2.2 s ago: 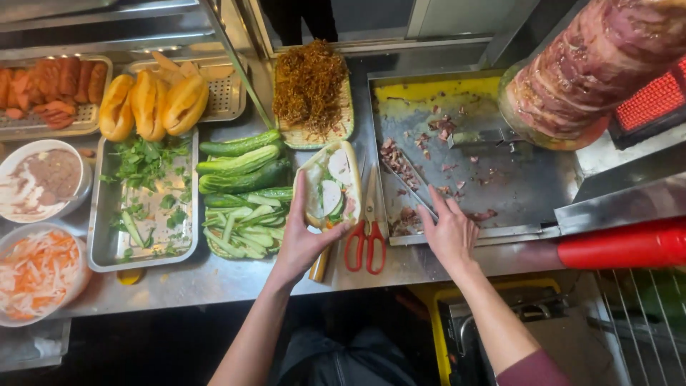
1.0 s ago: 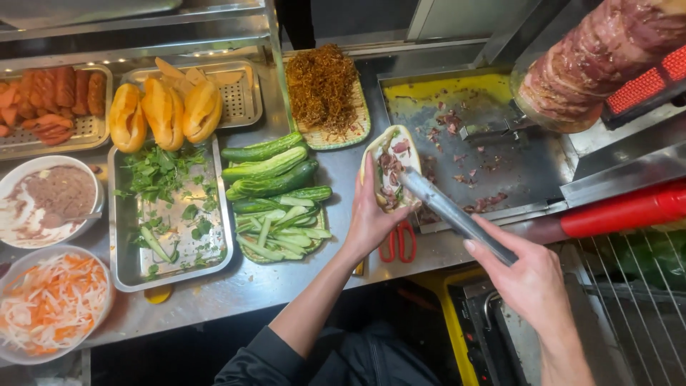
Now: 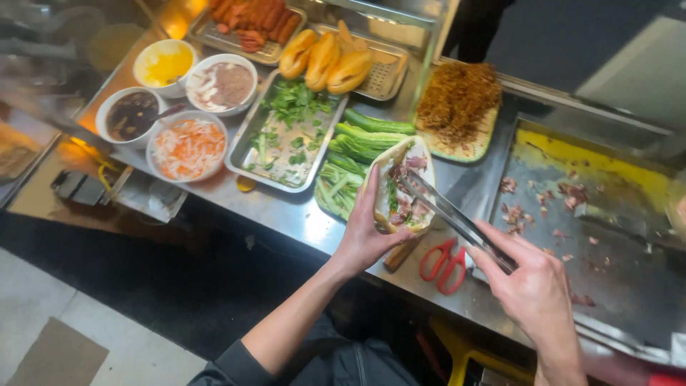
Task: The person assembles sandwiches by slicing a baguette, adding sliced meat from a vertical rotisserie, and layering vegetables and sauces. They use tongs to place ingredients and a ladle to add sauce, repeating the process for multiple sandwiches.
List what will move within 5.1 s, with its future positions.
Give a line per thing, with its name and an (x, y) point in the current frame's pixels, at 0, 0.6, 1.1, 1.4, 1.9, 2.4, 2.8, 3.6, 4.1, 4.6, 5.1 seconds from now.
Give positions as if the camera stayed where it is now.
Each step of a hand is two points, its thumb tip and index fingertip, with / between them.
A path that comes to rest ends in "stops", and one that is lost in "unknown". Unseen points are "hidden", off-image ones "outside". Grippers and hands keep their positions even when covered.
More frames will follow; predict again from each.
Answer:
filled baguette sandwich: (404, 186) (98, 181) (78, 163) (78, 154) (101, 143) (103, 138) (113, 134) (24, 155) (46, 126) (51, 111) (32, 111)
metal tongs: (456, 220) (234, 159) (213, 159) (184, 148) (165, 152) (176, 151) (200, 132) (255, 153) (280, 162) stops
ladle with brown handle: (156, 117) (156, 117) (156, 117) (156, 117) (156, 117) (156, 117) (156, 117) (124, 99) (134, 72) (134, 90) (123, 84)
left hand: (416, 231)/(375, 163) (92, 200)/(82, 171) (67, 188)/(61, 157) (70, 179)/(63, 148) (94, 165)/(83, 138) (102, 163)/(89, 133) (105, 163)/(94, 133) outside/(15, 154) (3, 135)/(45, 124) outside/(46, 96) outside/(32, 108)
right hand: (472, 254)/(478, 219) (225, 179)/(236, 156) (195, 174)/(204, 158) (160, 168)/(170, 149) (142, 172)/(147, 145) (160, 169)/(162, 143) (177, 162)/(184, 135) (124, 94)/(125, 87) (131, 55)/(139, 56) (120, 79)/(133, 76) (98, 96)/(108, 88)

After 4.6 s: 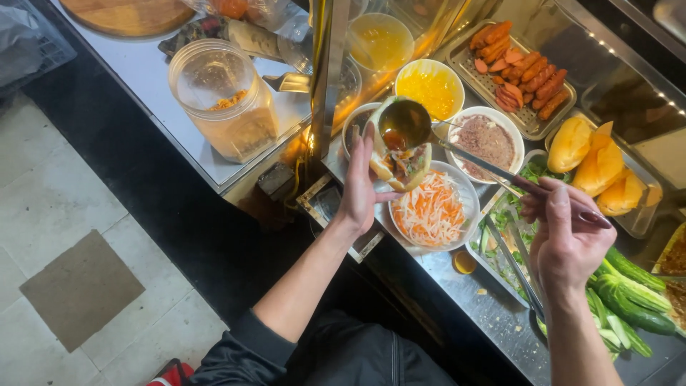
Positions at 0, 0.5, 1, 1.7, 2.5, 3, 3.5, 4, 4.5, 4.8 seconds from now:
filled baguette sandwich: (398, 157) (391, 156) (369, 173) outside outside outside hidden hidden hidden hidden
split baguette with chili sauce: (622, 194) (622, 194) (622, 194) (622, 194) (622, 194) (622, 194) (622, 194) (622, 194) (642, 185) (648, 210)
ladle with brown handle: (485, 165) (487, 160) (415, 171) (409, 163) stops
left hand: (355, 140)/(372, 120) (342, 156)/(363, 134) (322, 177)/(341, 147) outside outside outside outside outside (623, 193)/(615, 195) (639, 214)/(642, 207)
right hand: (555, 193)/(545, 181) (545, 217)/(543, 201) (425, 203)/(429, 189) outside outside outside outside outside outside/(674, 357) outside

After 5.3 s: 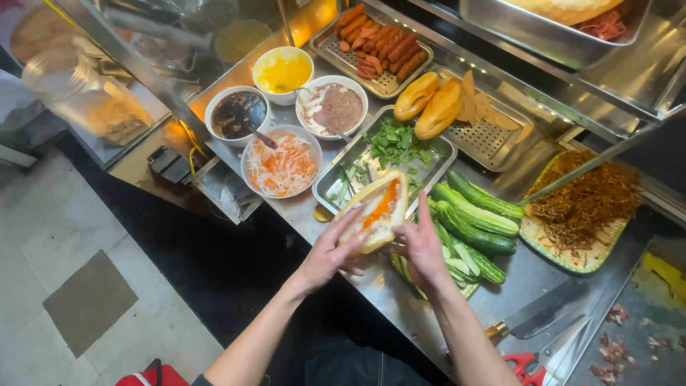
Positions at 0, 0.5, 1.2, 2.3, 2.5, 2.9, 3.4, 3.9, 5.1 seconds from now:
split baguette with chili sauce: (372, 212) (285, 191) (337, 168) (337, 175) (326, 174) (336, 169) (350, 167) (325, 163) (419, 178)
metal tongs: (373, 195) (378, 181) (412, 199) (399, 178) (405, 187) (415, 190) (388, 186) (423, 219) (489, 165)
left hand: (367, 234)/(366, 203) (280, 213)/(286, 180) (341, 200)/(327, 153) (345, 214)/(318, 157) (335, 209)/(307, 156) (344, 201)/(319, 150) (363, 204)/(327, 152) (336, 200)/(304, 148) (424, 224)/(403, 152)
right hand: (390, 227)/(420, 191) (376, 215)/(395, 209) (405, 219)/(418, 208) (400, 206)/(413, 189) (404, 206)/(419, 195) (416, 206)/(428, 198) (384, 214)/(407, 194) (417, 249)/(446, 228) (482, 190)/(498, 174)

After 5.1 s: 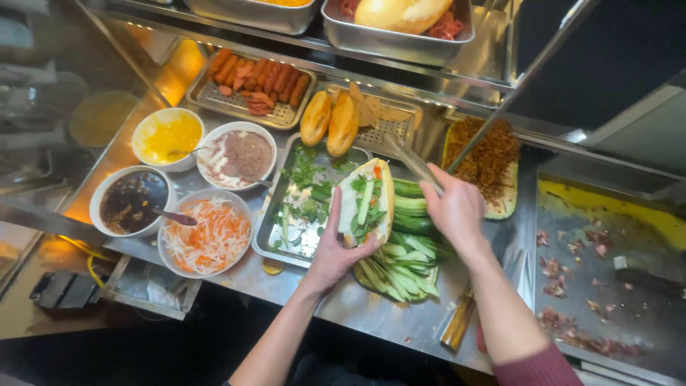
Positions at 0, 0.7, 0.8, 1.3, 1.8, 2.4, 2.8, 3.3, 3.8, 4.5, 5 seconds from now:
split baguette with chili sauce: (366, 204) (324, 140) (318, 134) (309, 135) (393, 171) (538, 261) (515, 257) (511, 262) (542, 282) (561, 294) (582, 276)
metal tongs: (414, 164) (366, 147) (381, 128) (408, 124) (512, 247) outside (612, 328) (617, 345) (604, 329) (590, 304) (623, 325)
left hand: (390, 247)/(339, 184) (340, 174)/(303, 124) (333, 169)/(295, 123) (319, 170)/(286, 124) (401, 213)/(373, 143) (548, 302)/(509, 231) (530, 297)/(487, 228) (522, 299)/(486, 232) (570, 329)/(506, 251) (589, 339)/(524, 262) (603, 328)/(550, 242)
right hand: (418, 188)/(424, 169) (372, 174)/(381, 157) (387, 157)/(401, 138) (405, 140)/(415, 133) (507, 287)/(525, 264) outside (636, 346)/(625, 337) (649, 359)/(631, 343) (634, 356)/(623, 336) (599, 336)/(603, 315) (625, 363)/(648, 340)

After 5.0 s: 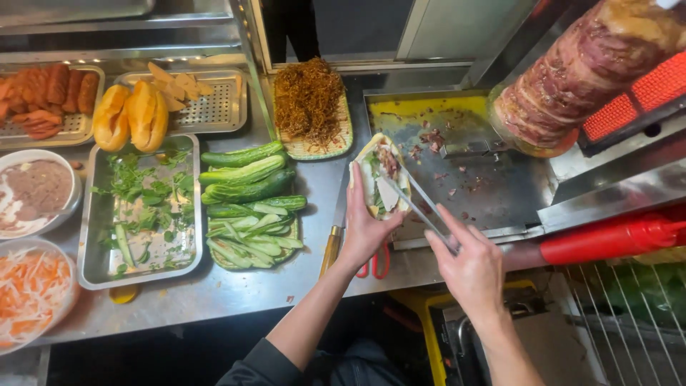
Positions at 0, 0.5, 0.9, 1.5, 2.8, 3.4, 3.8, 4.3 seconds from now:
split baguette with chili sauce: (383, 178) (329, 197) (297, 189) (199, 221) outside outside outside outside
metal tongs: (419, 206) (380, 222) (361, 247) (307, 189) outside outside outside (152, 252)
left hand: (408, 215)/(352, 158) (349, 240)/(302, 173) (324, 228)/(264, 166) (228, 255)/(159, 215) outside outside outside outside
right hand: (428, 236)/(437, 210) (389, 257)/(405, 227) (377, 281)/(386, 241) (335, 223)/(335, 191) outside outside outside (173, 268)/(186, 239)

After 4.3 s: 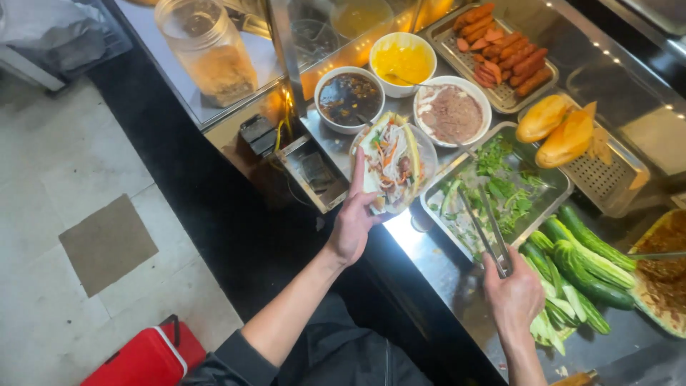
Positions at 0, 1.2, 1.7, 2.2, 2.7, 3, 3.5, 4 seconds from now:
split baguette with chili sauce: (389, 163) (313, 84) (320, 69) (307, 66) (306, 80) (422, 145) outside outside
metal tongs: (486, 228) (470, 225) (470, 225) (470, 225) (470, 225) (470, 225) (470, 225) hidden
ladle with brown handle: (362, 118) (423, 88) (420, 82) (422, 95) (375, 131) (374, 121) (374, 121) hidden
left hand: (373, 190)/(359, 146) (275, 80)/(301, 71) (273, 62)/(307, 52) (257, 62)/(293, 53) (256, 79)/(292, 67) (370, 135)/(405, 115) outside outside
right hand: (486, 255)/(508, 246) (452, 81)/(451, 79) (448, 89)/(448, 83) (445, 116)/(448, 105) (362, 133)/(367, 119) (447, 184)/(464, 166) outside outside

